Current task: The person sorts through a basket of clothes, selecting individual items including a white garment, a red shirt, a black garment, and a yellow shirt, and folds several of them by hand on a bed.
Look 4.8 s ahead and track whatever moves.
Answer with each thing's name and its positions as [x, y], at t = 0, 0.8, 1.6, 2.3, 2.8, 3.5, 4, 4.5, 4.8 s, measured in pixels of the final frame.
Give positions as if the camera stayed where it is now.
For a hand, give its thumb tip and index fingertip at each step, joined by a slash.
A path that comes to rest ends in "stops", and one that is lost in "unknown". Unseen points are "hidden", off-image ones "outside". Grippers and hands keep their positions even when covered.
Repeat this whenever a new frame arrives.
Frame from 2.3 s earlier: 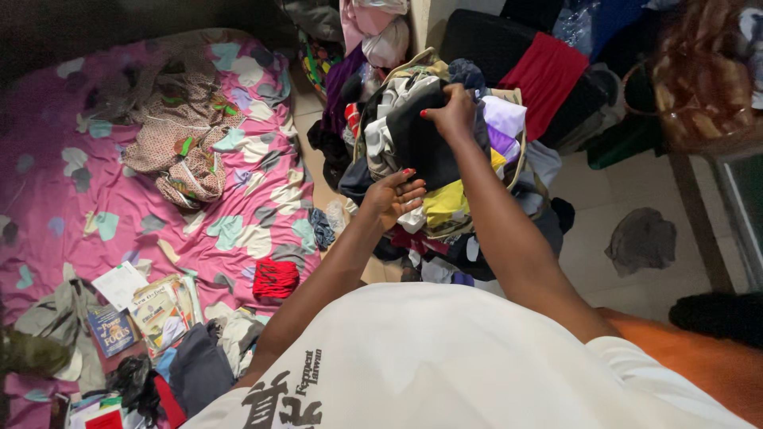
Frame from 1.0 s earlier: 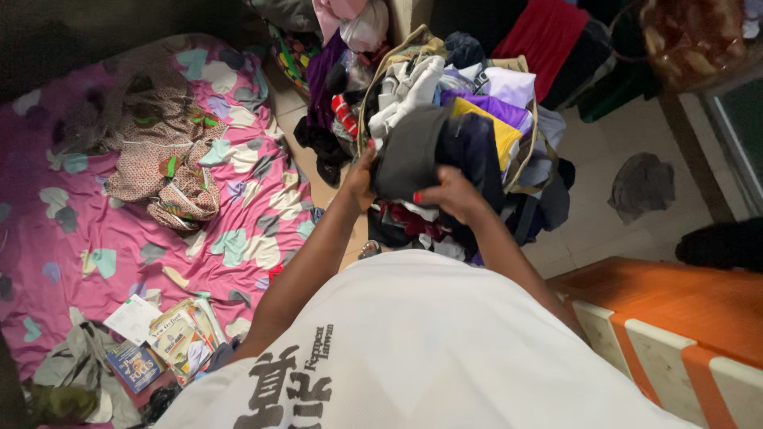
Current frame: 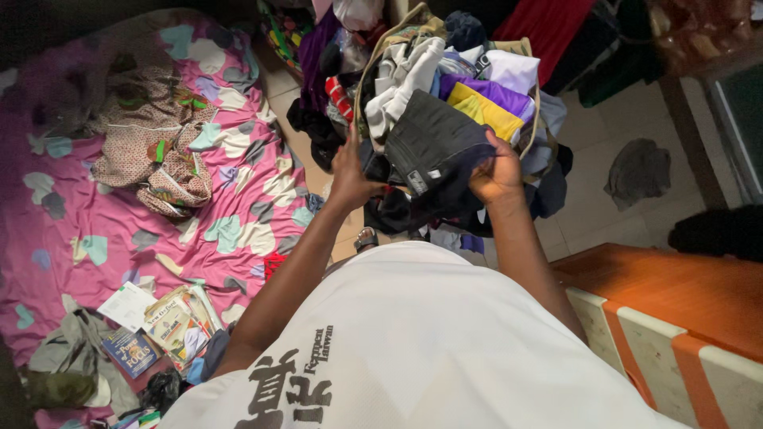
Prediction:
black denim shorts: [432, 155] [410, 167] [432, 112] [434, 92] [461, 82] [471, 73] [509, 61] [464, 80] [424, 139]
left hand: [386, 192]/[346, 128] [378, 137]/[383, 117] [381, 105]/[386, 80] [331, 29]/[332, 14] [426, 87]/[421, 56] [296, 54]/[323, 67] [376, 108]/[382, 100] [375, 101]/[369, 102] [354, 92]/[345, 97]
right hand: [486, 132]/[481, 133] [448, 143]/[454, 131] [505, 63]/[492, 50] [538, 49]/[528, 48] [494, 66]/[485, 64] outside [676, 2]/outside [602, 53]/[522, 16] [477, 115]/[471, 89]

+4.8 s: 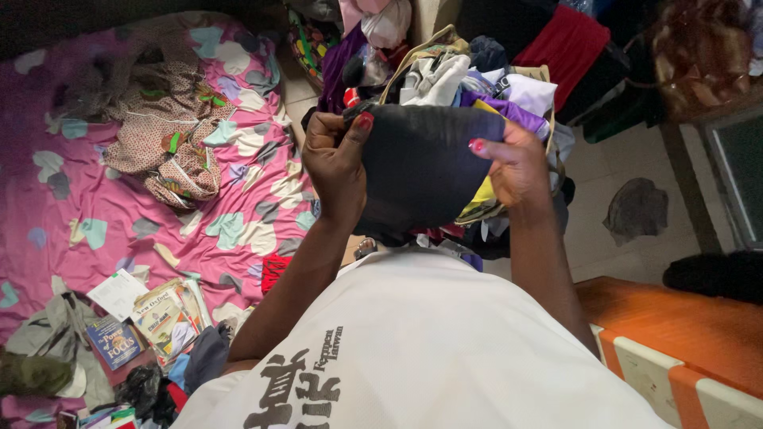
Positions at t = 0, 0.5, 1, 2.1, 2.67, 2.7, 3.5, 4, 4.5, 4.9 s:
black denim shorts: [423, 164] [417, 153] [436, 162] [406, 167] [389, 184] [387, 185] [314, 178] [222, 243] [362, 201] [401, 153]
left hand: [361, 119]/[351, 123] [353, 109]/[337, 81] [353, 145]/[335, 122] [382, 153]/[385, 152] [374, 158]/[388, 163] [370, 155]/[383, 160] [371, 164]/[371, 146] [383, 269]/[392, 249] [440, 261]/[438, 241] [464, 220]/[459, 213]
right hand: [471, 145]/[463, 122] [488, 135]/[496, 112] [515, 118]/[515, 103] [438, 196]/[460, 119] [436, 190]/[440, 161] [437, 187]/[442, 161] [428, 158]/[402, 148] [413, 230]/[407, 210] [462, 224]/[462, 213] [472, 196]/[466, 181]

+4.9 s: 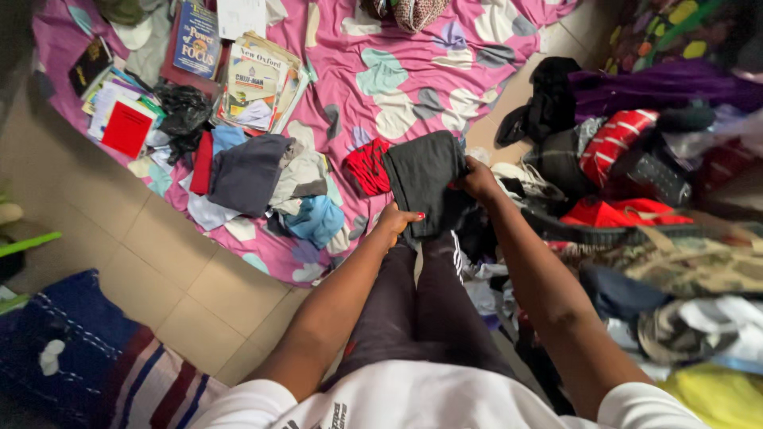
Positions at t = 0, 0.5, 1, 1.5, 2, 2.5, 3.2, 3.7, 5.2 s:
black denim shorts: [427, 179] [410, 110] [396, 82] [309, 117] stops
lemon yellow t-shirt: [715, 399] [715, 399] [715, 399] [715, 399] [715, 399] [656, 264] outside outside outside
left hand: [428, 216]/[424, 197] [419, 154]/[405, 141] [409, 146]/[386, 135] [384, 213]/[386, 205] [445, 225]/[462, 209] [548, 264]/[553, 246] [633, 230]/[652, 236] [688, 325]/[714, 256] outside
right hand: [448, 186]/[450, 163] [430, 116]/[425, 100] [428, 101]/[437, 75] [378, 229]/[392, 203] [521, 239]/[526, 222] [573, 213]/[596, 211] [651, 270]/[698, 238] [744, 338]/outside outside

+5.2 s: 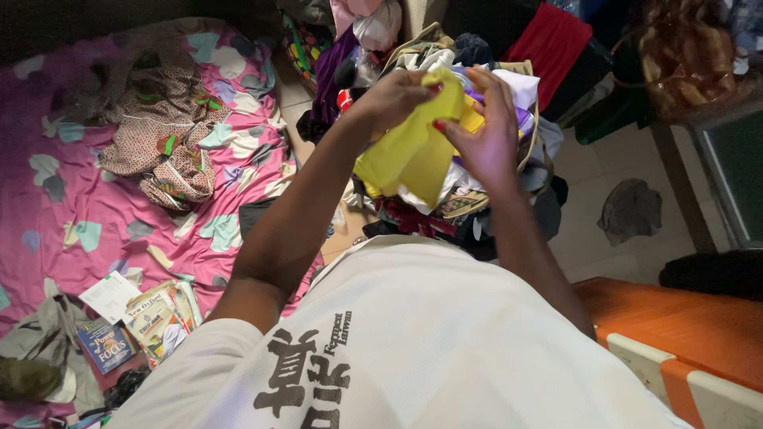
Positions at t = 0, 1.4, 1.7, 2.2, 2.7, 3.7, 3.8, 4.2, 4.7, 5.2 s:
lemon yellow t-shirt: [411, 141] [473, 94] [474, 91] [432, 126] [466, 99] [463, 63] [461, 66] [453, 82] [448, 83] [437, 78]
left hand: [437, 93]/[446, 93] [454, 47]/[488, 37] [459, 118]/[475, 37] [435, 88]/[437, 70] [337, 19]/[346, 28] [418, 100]/[425, 97] [424, 124]/[426, 119] [414, 146]/[415, 141] [412, 150]/[412, 145] [426, 150]/[423, 139]
right hand: [430, 138]/[455, 85] [518, 53]/[498, 41] [517, 58]/[505, 39] [478, 102]/[486, 72] [626, 58]/[635, 45] [448, 132]/[456, 125] [437, 152]/[444, 143] [435, 147]/[445, 145] [429, 153]/[438, 143] [431, 136]/[435, 136]

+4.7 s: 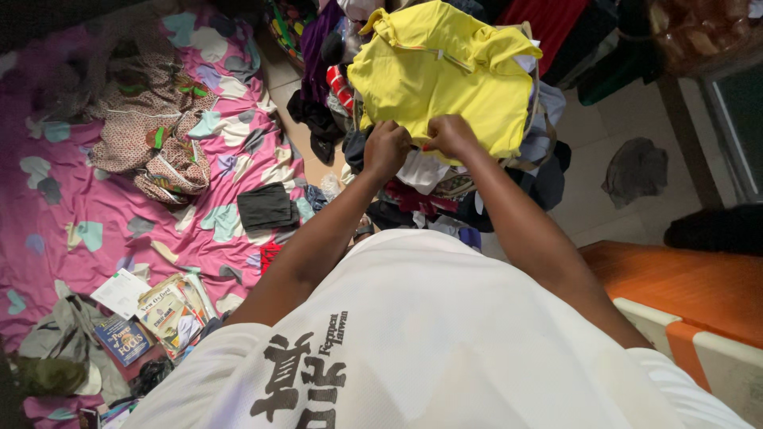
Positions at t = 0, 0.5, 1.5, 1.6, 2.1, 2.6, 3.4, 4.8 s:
lemon yellow t-shirt: [441, 80] [430, 80] [430, 71] [428, 71] [429, 70] [425, 84] [430, 121] [434, 115]
left hand: [408, 147]/[407, 142] [423, 149]/[418, 138] [406, 122]/[408, 120] [405, 122]/[408, 118] [413, 123]/[412, 125] [414, 143]/[393, 112] [420, 62]/[417, 39] [331, 93]/[345, 75]
right hand: [427, 146]/[434, 133] [426, 130]/[431, 128] [420, 119]/[425, 113] [416, 124]/[419, 112] [443, 95]/[439, 100] [459, 60]/[455, 65] [440, 105]/[427, 85] [474, 79]/[462, 59]

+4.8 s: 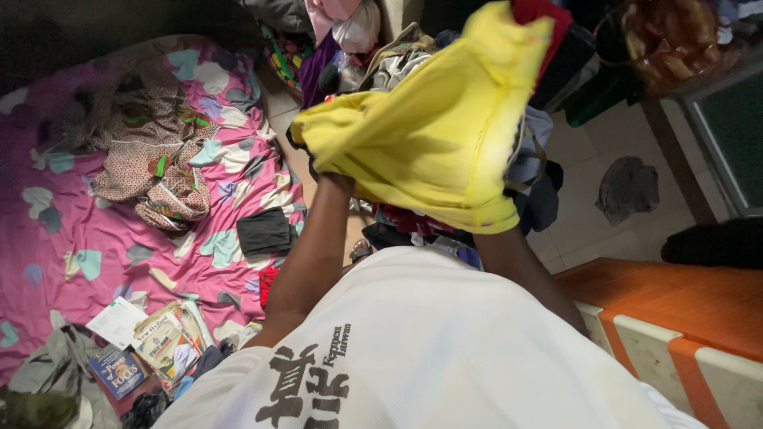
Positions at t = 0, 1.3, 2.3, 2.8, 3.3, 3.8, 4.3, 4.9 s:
lemon yellow t-shirt: [435, 131] [416, 153] [394, 121] [375, 124] [438, 92] stops
left hand: [339, 106]/[353, 90] [346, 134]/[357, 119] [422, 66]/[425, 23] [310, 34]/outside [340, 19]/[331, 0] [380, 157]/[373, 152] [423, 180]/[424, 167] [362, 145]/[365, 130]
right hand: [473, 99]/[463, 80] [495, 149]/[485, 140] [396, 161]/[386, 129] [460, 180]/[477, 174] unknown

